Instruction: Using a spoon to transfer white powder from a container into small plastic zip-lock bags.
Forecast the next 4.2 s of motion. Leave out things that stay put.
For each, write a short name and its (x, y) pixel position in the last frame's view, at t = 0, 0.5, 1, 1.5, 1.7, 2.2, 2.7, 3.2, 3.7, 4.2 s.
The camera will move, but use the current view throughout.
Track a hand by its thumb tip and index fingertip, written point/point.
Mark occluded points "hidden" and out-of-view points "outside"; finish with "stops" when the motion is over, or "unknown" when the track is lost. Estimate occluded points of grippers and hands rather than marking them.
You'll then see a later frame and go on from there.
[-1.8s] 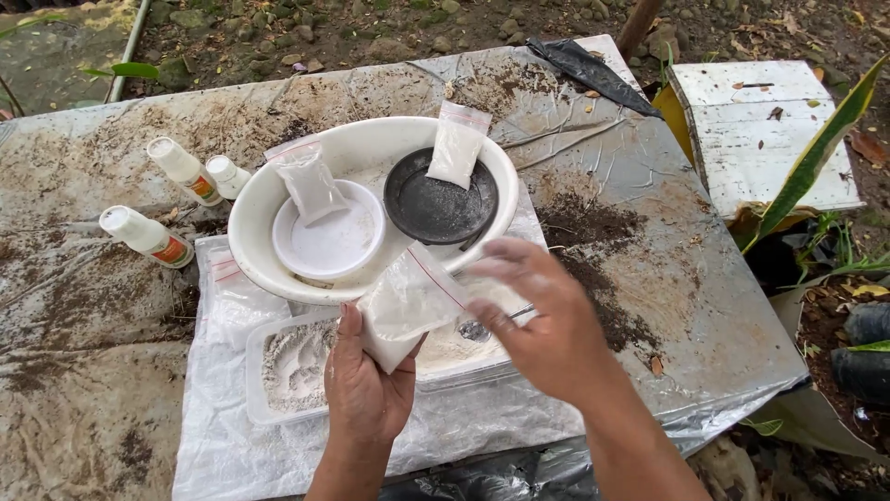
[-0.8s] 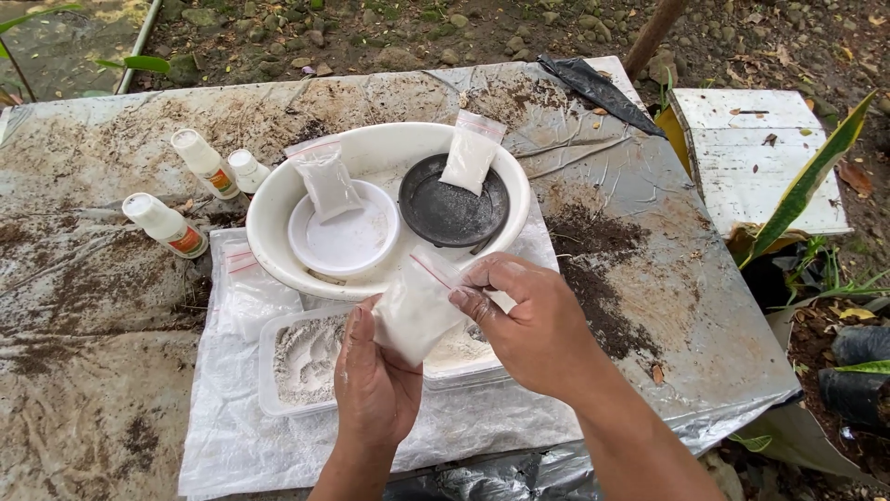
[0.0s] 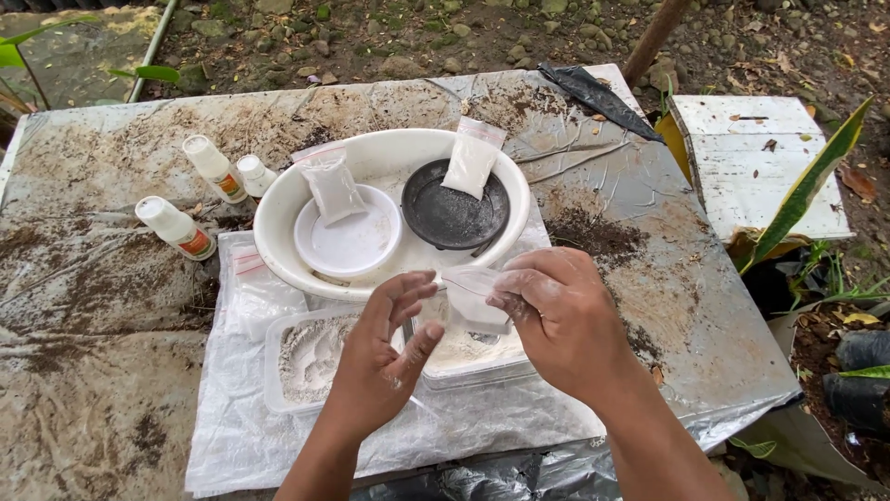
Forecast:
small zip-lock bag of white powder: (477, 298) (447, 308) (424, 312) (382, 315) (381, 313) (361, 377) (363, 352) stops
metal spoon: (488, 335) (488, 335) (488, 335) (518, 320) (508, 321) (498, 307) (475, 316) (486, 328) (505, 332) (545, 301)
left hand: (439, 326)/(429, 280) (421, 336)/(415, 304) (369, 321)/(389, 313) (333, 323)/(349, 303) (330, 319)/(349, 299) (303, 371)/(326, 351) (306, 354)/(336, 332) stops
right hand: (497, 296)/(499, 293) (487, 296)/(493, 293) (530, 297)/(558, 268) (535, 309)/(544, 296) (520, 317)/(515, 313) (516, 319)/(508, 315) (492, 323)/(481, 320) (511, 335)/(499, 331) (531, 332)/(519, 330) (560, 323)/(555, 315)

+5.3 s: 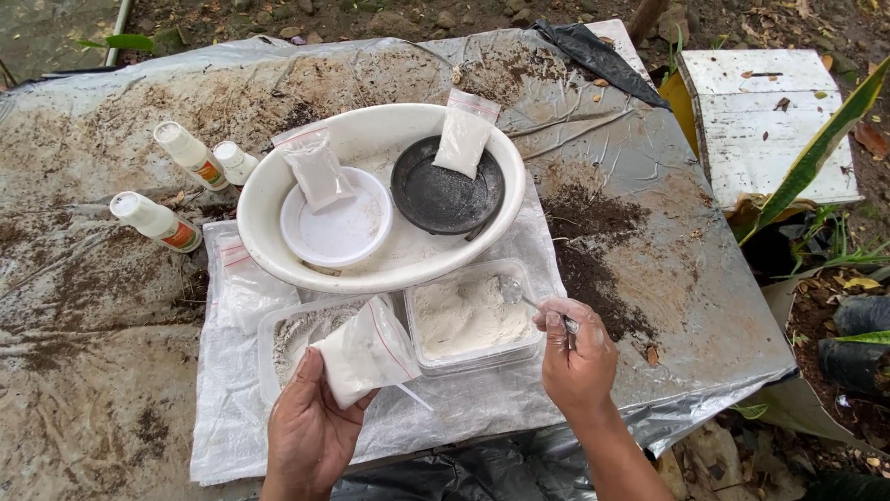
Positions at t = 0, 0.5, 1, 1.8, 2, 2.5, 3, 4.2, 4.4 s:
small zip-lock bag of white powder: (366, 351) (389, 340) (404, 339) (421, 334) (425, 333) (425, 336) (427, 342) (370, 334) (374, 333)
metal spoon: (535, 305) (558, 307) (544, 330) (518, 344) (509, 344) (512, 349) (519, 350) (525, 317) (517, 326)
left hand: (312, 351)/(339, 331) (335, 339)/(358, 323) (350, 336)/(369, 325) (365, 334)/(386, 329) (366, 332)/(389, 324) (371, 336)/(393, 329) (370, 342)/(395, 336) (316, 336)/(342, 319) (316, 335)/(342, 319)
right hand: (555, 317)/(547, 306) (597, 311)/(587, 306) (603, 344)/(591, 327) (554, 352)/(536, 340) (546, 365)/(524, 344) (554, 365)/(531, 353) (565, 363)/(546, 354) (548, 321)/(536, 315) (540, 324)/(527, 320)

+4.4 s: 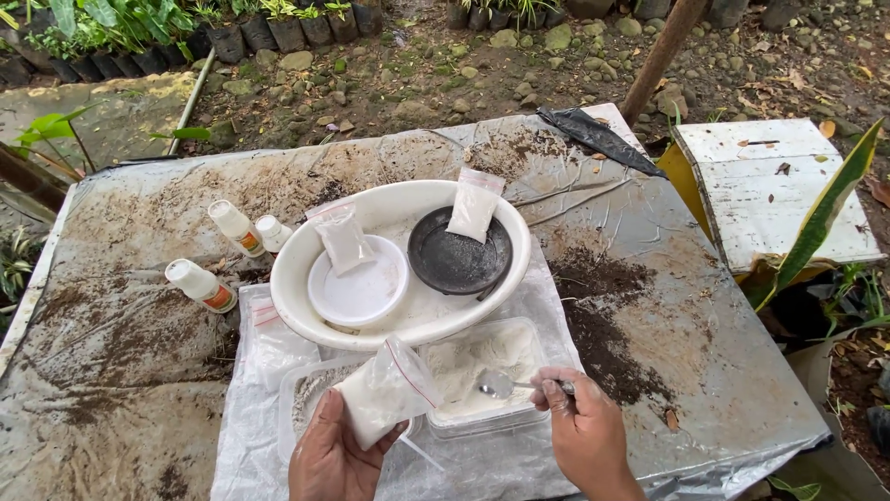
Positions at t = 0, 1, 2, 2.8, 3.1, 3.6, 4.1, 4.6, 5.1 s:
small zip-lock bag of white powder: (387, 392) (382, 395) (405, 387) (431, 387) (435, 383) (442, 383) (409, 380) (431, 385) (422, 379)
metal spoon: (526, 385) (528, 373) (560, 357) (562, 365) (553, 368) (512, 382) (537, 371) (529, 374) (545, 366)
left hand: (332, 393)/(357, 378) (326, 397)/(355, 378) (354, 386)/(377, 369) (376, 381)/(399, 366) (381, 380)/(402, 374) (380, 374)/(420, 359) (345, 381)/(385, 362) (367, 382)/(411, 364) (358, 379)/(399, 362)
right hand: (548, 384)/(536, 380) (553, 371)/(544, 365) (598, 355)/(584, 350) (610, 364)/(599, 356) (595, 366)/(584, 357) (552, 399)/(536, 388) (565, 356)/(558, 348) (551, 351)/(575, 329) (499, 498)/(478, 435)

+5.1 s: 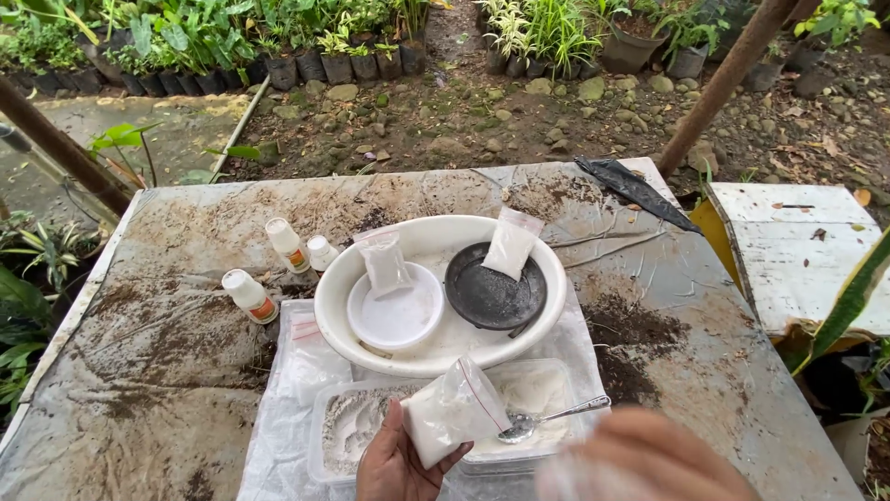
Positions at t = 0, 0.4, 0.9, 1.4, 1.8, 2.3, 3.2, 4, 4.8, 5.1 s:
small zip-lock bag of white powder: (453, 411) (447, 411) (439, 406) (433, 396) (427, 399) (436, 390) (454, 372) (458, 396) (463, 407) (450, 405)
left hand: (392, 403)/(431, 391) (384, 402)/(425, 387) (378, 400)/(420, 383) (374, 396)/(407, 376) (371, 398)/(402, 375) (386, 402)/(413, 392) (442, 408)/(423, 344) (418, 389)/(441, 379) (408, 397)/(433, 385) (395, 397)/(418, 388)
right hand: outside/(537, 468) outside/(536, 467) (488, 410)/(488, 381) (458, 398)/(464, 377) (450, 398)/(455, 376) (445, 380)/(464, 395) (461, 369)/(465, 362) (487, 385)/(493, 391) (546, 410)/(537, 383) (578, 416)/(601, 386)

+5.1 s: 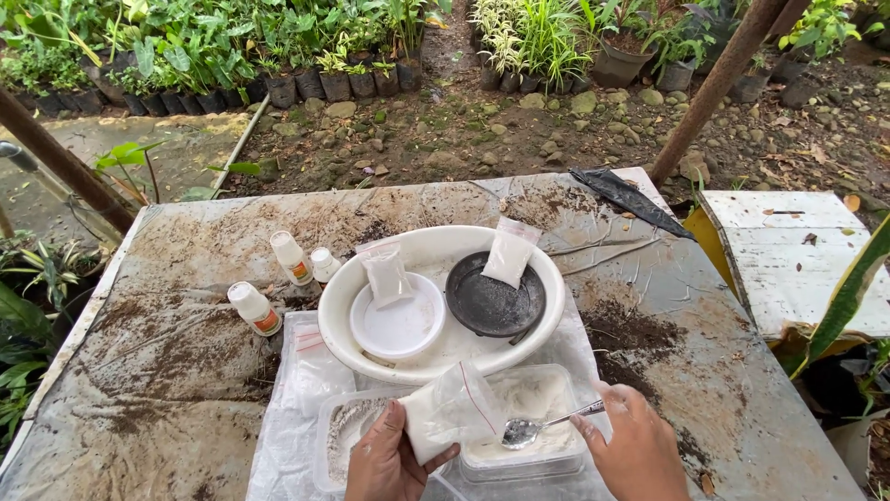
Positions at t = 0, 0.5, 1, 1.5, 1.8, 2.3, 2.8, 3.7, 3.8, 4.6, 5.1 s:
small zip-lock bag of white powder: (451, 411) (445, 415) (441, 413) (431, 411) (427, 409) (426, 410) (433, 406) (458, 398) (462, 396) (455, 393) (415, 395)
metal spoon: (556, 420) (558, 419) (545, 410) (547, 402) (551, 400) (543, 403) (586, 390) (575, 377) (566, 377) (594, 385) (584, 401)
left hand: (396, 404)/(419, 394) (392, 409)/(415, 401) (389, 409)/(409, 401) (376, 407)/(401, 397) (373, 407)/(397, 397) (374, 408)/(397, 399) (381, 400)/(405, 388) (404, 392)/(427, 384) (406, 394)/(424, 377) (392, 392)/(429, 375) (359, 398)/(392, 378)
right hand: (578, 419)/(600, 389) (583, 405)/(588, 406) (571, 394)/(545, 400) (569, 399)/(554, 397) (573, 403)/(557, 397) (562, 397)/(549, 397) (634, 387)/(623, 377) (616, 370)/(601, 358) (599, 369)/(585, 362) (652, 401)/(646, 389) (604, 402)/(591, 400)

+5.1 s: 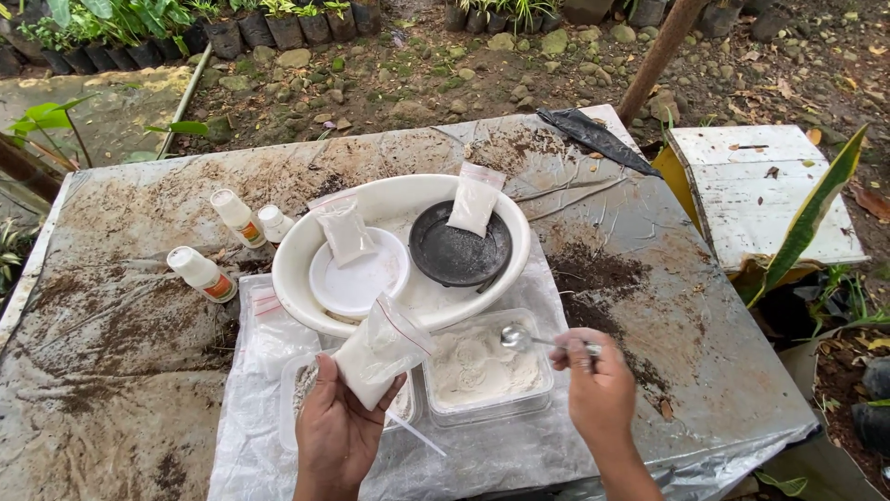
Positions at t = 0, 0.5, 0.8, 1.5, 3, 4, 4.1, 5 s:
small zip-lock bag of white powder: (381, 351) (387, 357) (394, 361) (403, 365) (404, 366) (420, 363) (424, 361) (441, 360)
metal spoon: (549, 342) (484, 362) (530, 358) (516, 364) (549, 364) (590, 341) (588, 337) (548, 345)
left hand: (320, 358)/(357, 335) (325, 362)/(364, 338) (330, 366)/(372, 344) (339, 369)/(379, 347) (341, 369)/(381, 348) (363, 351)/(395, 345) (364, 347)/(398, 342) (374, 346)/(408, 338)
right hand: (571, 342)/(558, 341) (503, 377)/(482, 372) (553, 377)/(531, 354) (525, 386)/(513, 363) (553, 387)/(552, 356) (640, 340)/(631, 321) (653, 334)/(639, 317) (593, 336)/(576, 316)

